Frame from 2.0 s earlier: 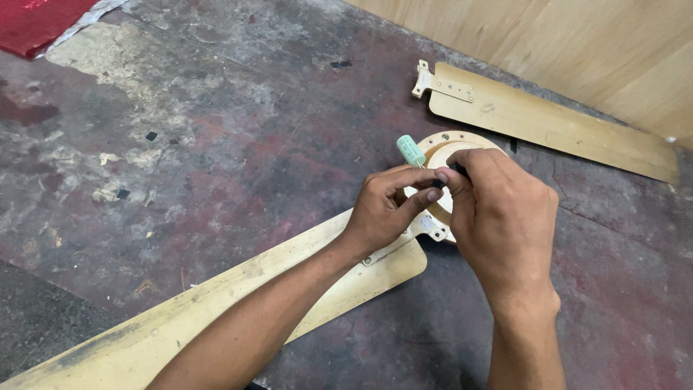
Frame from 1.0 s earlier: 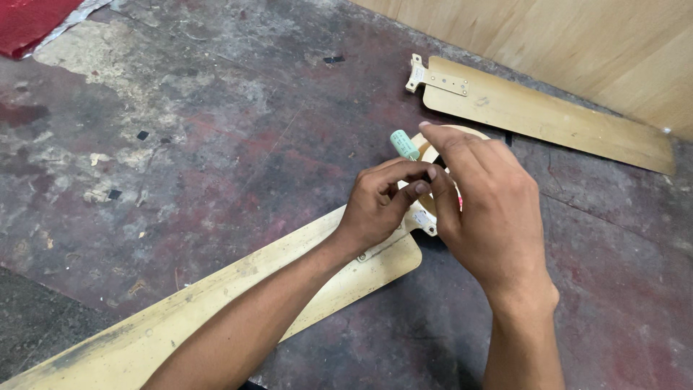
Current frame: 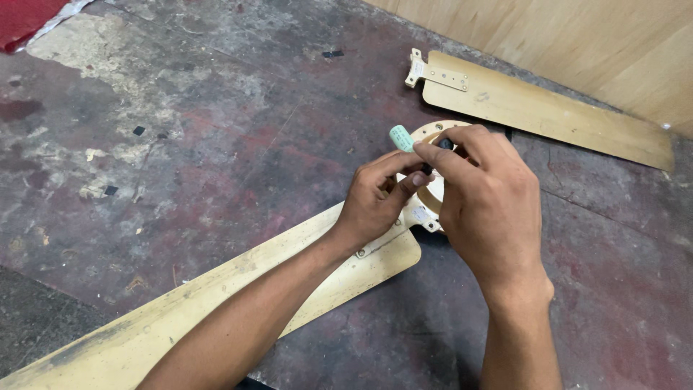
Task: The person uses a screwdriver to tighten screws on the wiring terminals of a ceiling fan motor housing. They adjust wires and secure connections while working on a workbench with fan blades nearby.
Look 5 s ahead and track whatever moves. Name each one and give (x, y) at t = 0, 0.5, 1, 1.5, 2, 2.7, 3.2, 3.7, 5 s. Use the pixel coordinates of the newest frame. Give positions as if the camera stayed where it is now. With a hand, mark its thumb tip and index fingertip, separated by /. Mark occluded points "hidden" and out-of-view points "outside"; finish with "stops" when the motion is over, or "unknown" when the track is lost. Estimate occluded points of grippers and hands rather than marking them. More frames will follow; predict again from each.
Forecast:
black-handled screwdriver: (435, 157) (438, 166) (433, 166) (437, 164) (438, 159) (432, 165) (429, 165) (426, 165) (426, 175)
left hand: (427, 175)/(434, 160) (433, 180)/(433, 163) (430, 179)/(434, 158) (432, 183)/(433, 164) (427, 177)/(430, 166) (430, 177)/(436, 165) (427, 183)/(417, 178) (427, 178)/(435, 156) (429, 180)/(441, 164)
right hand: (443, 164)/(420, 139) (438, 149)/(447, 138) (446, 161)/(427, 134) (433, 156)/(441, 147) (417, 162)/(437, 136) (440, 161)/(431, 134) (411, 166)/(412, 151) (436, 158)/(421, 138) (439, 174)/(411, 146)

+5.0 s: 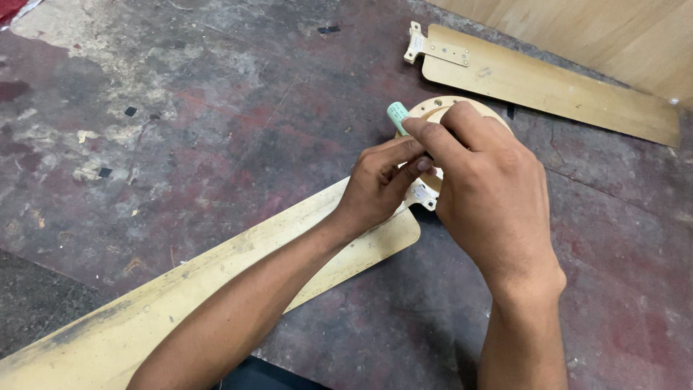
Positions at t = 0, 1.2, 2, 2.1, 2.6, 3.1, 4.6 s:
black-handled screwdriver: (427, 154) (426, 155) (436, 145) (436, 145) (466, 143) (490, 138) (432, 176)
left hand: (429, 160)/(442, 142) (426, 158)/(435, 145) (426, 158)/(430, 144) (425, 157)/(430, 146) (417, 173)/(414, 149) (420, 171)/(408, 167) (416, 151)/(408, 164)
right hand: (440, 152)/(410, 122) (429, 154)/(414, 122) (457, 136)/(447, 119) (459, 142)/(440, 125) (496, 129)/(486, 104) (530, 122)/(522, 97) (418, 167)/(429, 168)

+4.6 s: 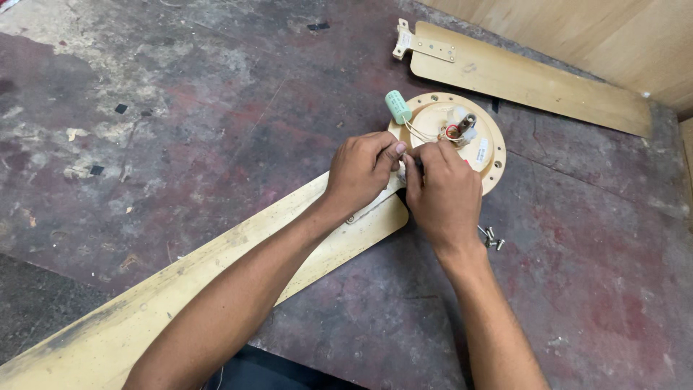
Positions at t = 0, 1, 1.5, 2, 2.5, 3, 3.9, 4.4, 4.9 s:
black-handled screwdriver: (418, 166) (498, 224) (513, 189) (499, 152) (499, 153) (499, 152) (503, 150) stops
cream fan blade with dark smudges: (177, 289) (177, 289) (177, 289) (177, 289) (181, 283) (173, 290) hidden (436, 9) (438, 41)
round fan motor housing: (446, 143) (446, 143) (446, 143) (442, 145) (449, 143) (453, 142) (459, 140) (465, 139) (466, 136)
small metal screw: (403, 155) (471, 224) (480, 227) hidden hidden hidden hidden hidden hidden
left hand: (402, 143)/(395, 156) (404, 144)/(395, 153) (402, 146)/(395, 153) (406, 163)/(383, 153) (422, 209)/(385, 160) (413, 202)/(394, 149) outside unknown
right hand: (405, 157)/(415, 159) (483, 227)/(485, 219) (496, 185)/(503, 183) (489, 139)/(493, 136) (491, 144)/(495, 139) (490, 144)/(495, 138) (494, 143)/(500, 135) stops

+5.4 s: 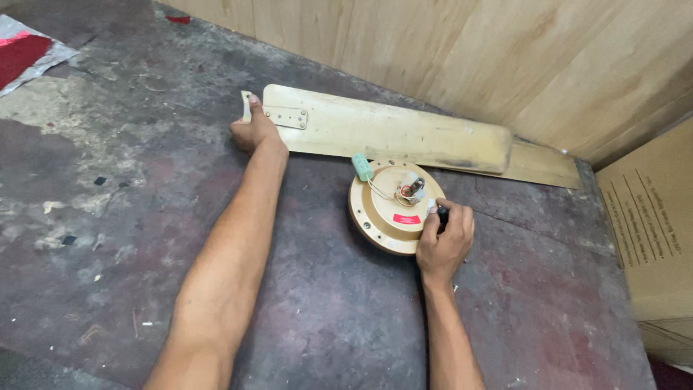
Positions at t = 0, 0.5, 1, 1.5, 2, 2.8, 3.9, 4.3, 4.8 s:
black-handled screwdriver: (442, 217) (437, 218) (438, 221) (436, 221) (436, 218) (435, 215) (451, 224) (456, 226) (439, 238)
cream fan blade with dark smudges: (381, 130) (409, 142) (431, 156) (438, 159) (437, 154) (439, 172) stops
round fan motor housing: (397, 205) (392, 206) (392, 209) (391, 208) (391, 207) (391, 210) (403, 218) (406, 221) (392, 249)
left hand: (252, 95)/(258, 113) (309, 125)/(290, 113) (338, 164)/(317, 117) (348, 142)/(329, 110) (324, 141)/(318, 134) (361, 216)/(351, 171) (377, 178)/(378, 177) (380, 179)/(384, 185) (353, 210)/(349, 218)
right hand: (435, 210)/(440, 203) (431, 212)/(436, 204) (430, 214)/(435, 206) (429, 214)/(434, 206) (429, 213)/(433, 204) (427, 207)/(435, 197) (442, 217)/(447, 210) (444, 214)/(449, 208) (425, 229)/(429, 222)

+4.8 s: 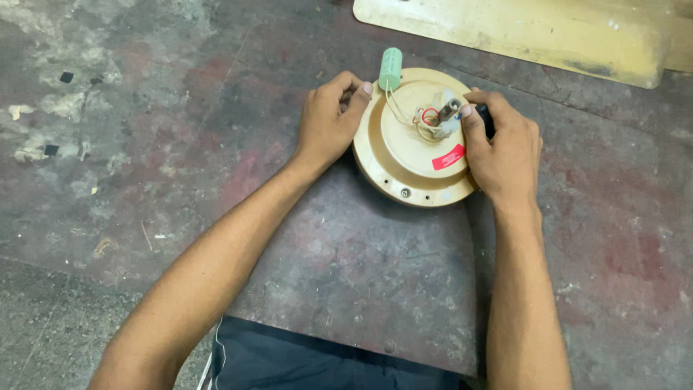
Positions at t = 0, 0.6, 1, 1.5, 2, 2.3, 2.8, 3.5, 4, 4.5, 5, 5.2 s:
black-handled screwdriver: (485, 119) (544, 132) (474, 149) (424, 149) (401, 171) (373, 170) (400, 147) (415, 149) (415, 136) (412, 145) (403, 148) (408, 144)
round fan motor housing: (420, 135) (417, 135) (416, 142) (415, 141) (417, 144) (410, 129) (404, 132) (408, 132) (409, 133) (405, 130) stops
left hand: (371, 83)/(365, 95) (356, 84)/(347, 65) (365, 98)/(355, 77) (359, 97)/(362, 89) (362, 94)/(366, 88) (362, 108)/(367, 104) (388, 151)/(393, 141) (400, 170)/(404, 160) (400, 169)/(413, 161) (408, 173)/(413, 154) (402, 170)/(419, 153) (408, 168)/(417, 157)
right hand: (468, 107)/(474, 97) (605, 85)/(542, 156) (502, 115)/(473, 176) (445, 135)/(414, 142) (410, 151)/(397, 172) (380, 186)/(364, 191) (415, 144)/(391, 137) (434, 123)/(409, 132) (390, 118)/(378, 113) (403, 113)/(435, 128) (411, 136)/(391, 100) (426, 141)/(393, 100)

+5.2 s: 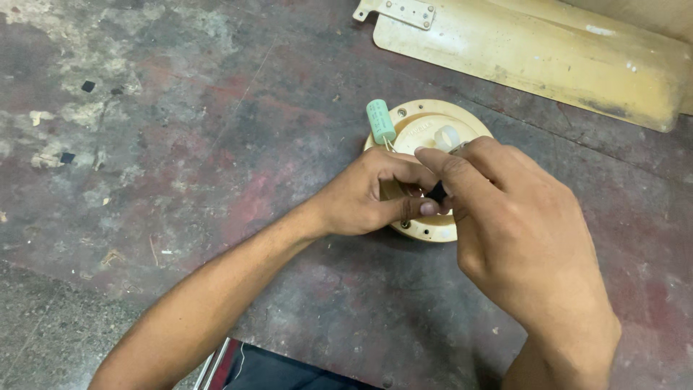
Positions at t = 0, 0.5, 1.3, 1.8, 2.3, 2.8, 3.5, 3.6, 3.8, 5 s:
black-handled screwdriver: (436, 193) (447, 191) (451, 185) (451, 177) (450, 168) (448, 175) (451, 186) (449, 186) (452, 185) (455, 185)
left hand: (433, 214)/(443, 202) (444, 218)/(437, 201) (445, 205)/(440, 189) (448, 202)/(441, 183) (440, 188)/(442, 184) (441, 193)/(433, 189) (448, 203)/(445, 189) (446, 206)/(444, 190) (442, 206)/(441, 190) (451, 207)/(452, 189)
right hand: (458, 196)/(427, 153) (445, 169)/(467, 164) (467, 176)/(460, 152) (468, 157)/(472, 154) (465, 160)/(472, 144) (464, 159)/(485, 160) (476, 161)/(489, 166) (479, 168)/(491, 173) (487, 173)/(496, 178) (483, 165)/(484, 164)

